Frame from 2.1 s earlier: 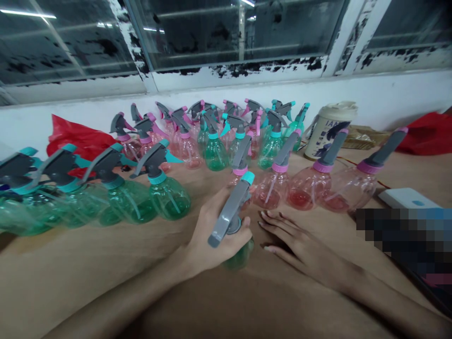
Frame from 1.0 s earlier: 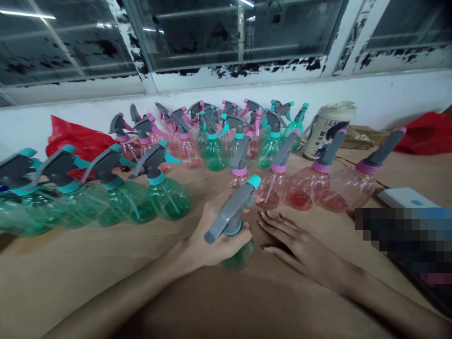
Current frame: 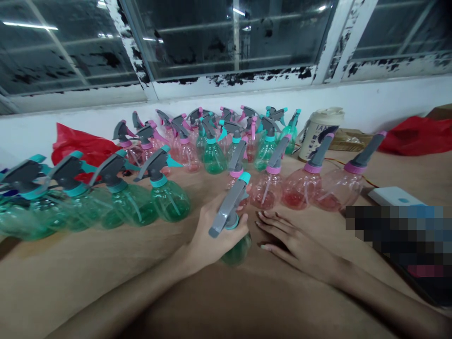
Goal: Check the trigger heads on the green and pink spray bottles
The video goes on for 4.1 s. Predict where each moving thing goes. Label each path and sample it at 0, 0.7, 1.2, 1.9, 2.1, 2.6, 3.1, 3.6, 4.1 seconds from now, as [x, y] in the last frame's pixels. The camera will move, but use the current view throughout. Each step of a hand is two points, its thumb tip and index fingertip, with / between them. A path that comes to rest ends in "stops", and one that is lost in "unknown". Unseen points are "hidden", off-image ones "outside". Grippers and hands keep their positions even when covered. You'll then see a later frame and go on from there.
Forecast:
green spray bottle: [232, 226] [230, 229] [231, 229] [231, 229] [232, 229] [229, 229] [198, 213] [197, 192] [200, 186]
pink spray bottle: [236, 173] [236, 173] [236, 173] [236, 173] [236, 173] [236, 173] [236, 186] [233, 185] [236, 203]
left hand: [245, 215]/[245, 208] [241, 223]/[246, 210] [250, 217]/[245, 200] [248, 231]/[238, 187] [243, 235]/[232, 190] [234, 250]/[225, 218] [206, 229]/[190, 207] [205, 202]/[192, 184] [206, 197]/[195, 178]

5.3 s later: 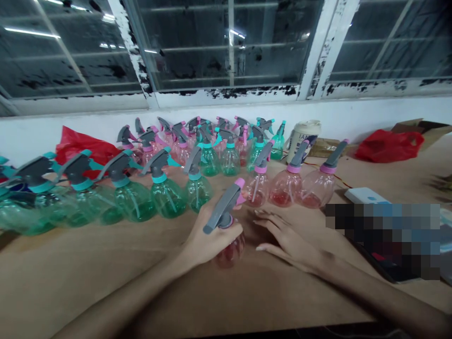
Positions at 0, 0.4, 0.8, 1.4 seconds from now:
pink spray bottle: [227, 229] [232, 218] [231, 215] [235, 212]
left hand: [234, 221]/[241, 202] [240, 214]/[244, 207] [240, 215]/[234, 218] [240, 213]/[249, 197]

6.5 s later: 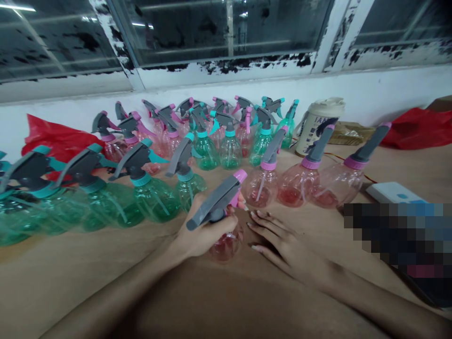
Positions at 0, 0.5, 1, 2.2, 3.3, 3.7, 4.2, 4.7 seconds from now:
pink spray bottle: [223, 223] [223, 222] hidden [226, 225] [228, 203] [227, 184] [228, 181] [228, 179]
pink spray bottle: [266, 174] [266, 174] [266, 174] [266, 174] [269, 174] [266, 174] [270, 185] [278, 208]
right hand: [258, 250]/[248, 227] [258, 249]/[249, 226] [260, 250]/[248, 225] [259, 250]/[248, 225] [259, 184]/[276, 161] [260, 184]/[274, 169] [264, 197]/[277, 178] [272, 222]/[287, 195]

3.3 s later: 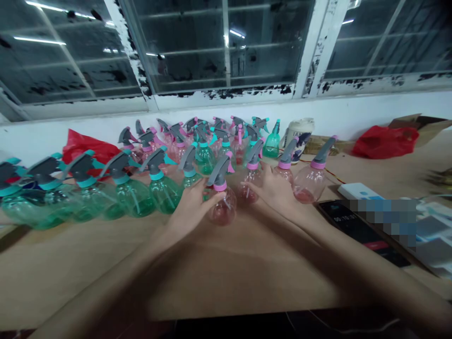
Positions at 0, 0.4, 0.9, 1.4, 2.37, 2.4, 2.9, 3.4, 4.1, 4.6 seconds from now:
pink spray bottle: [221, 193] [222, 181] [222, 179] stops
pink spray bottle: [253, 173] [252, 173] [254, 181] [257, 195] [239, 226] [239, 228] [231, 219] [229, 206] stops
left hand: [223, 192]/[220, 184] [225, 180]/[222, 175] [224, 182]/[218, 172] [225, 190]/[215, 173] [257, 217]/[252, 187] [255, 214]/[252, 188] [238, 211]/[249, 200] [235, 204]/[240, 200] [238, 205]/[247, 195] [240, 203]/[247, 197]
right hand: [246, 181]/[261, 164] [248, 182]/[259, 171] [250, 191]/[261, 177] [254, 208]/[267, 189] [228, 253]/[249, 223] [226, 255]/[247, 222] [257, 230]/[253, 213] [261, 221]/[252, 215] [261, 221]/[253, 217] [260, 225]/[253, 208]

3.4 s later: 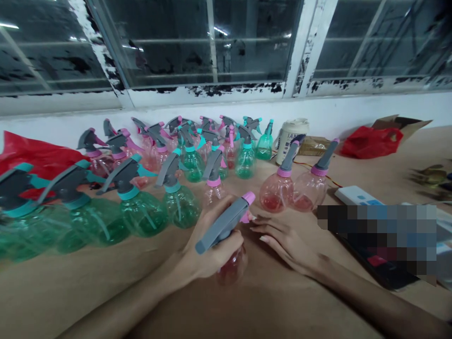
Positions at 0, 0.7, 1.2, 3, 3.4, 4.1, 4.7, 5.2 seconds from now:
left hand: [236, 232]/[242, 227] [238, 231]/[249, 218] [241, 228]/[249, 220] unknown
right hand: [263, 240]/[252, 232] [262, 240]/[252, 234] [262, 244]/[252, 223] [260, 249]/[252, 224] stops

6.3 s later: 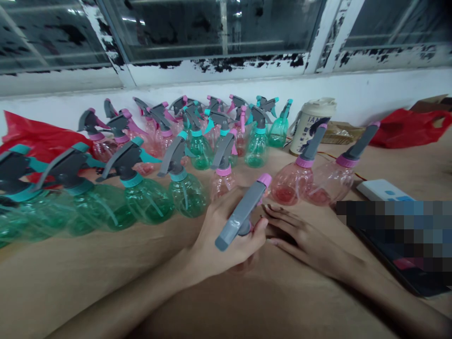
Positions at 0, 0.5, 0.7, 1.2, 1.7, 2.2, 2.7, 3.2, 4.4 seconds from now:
pink spray bottle: [244, 231] [243, 231] [243, 231] [243, 233] [244, 232] [265, 224] [266, 182] [264, 175] [264, 175]
pink spray bottle: [299, 172] [299, 172] [299, 172] [299, 172] [299, 172] [299, 172] [299, 172] [301, 171] [295, 222]
right hand: [273, 242]/[262, 218] [273, 242]/[262, 219] [274, 241]/[262, 218] [274, 242]/[263, 216] [272, 258]/[261, 220] [255, 252]/[261, 214] [258, 199]/[273, 175] [272, 190]/[281, 168] [292, 246]/[302, 213]

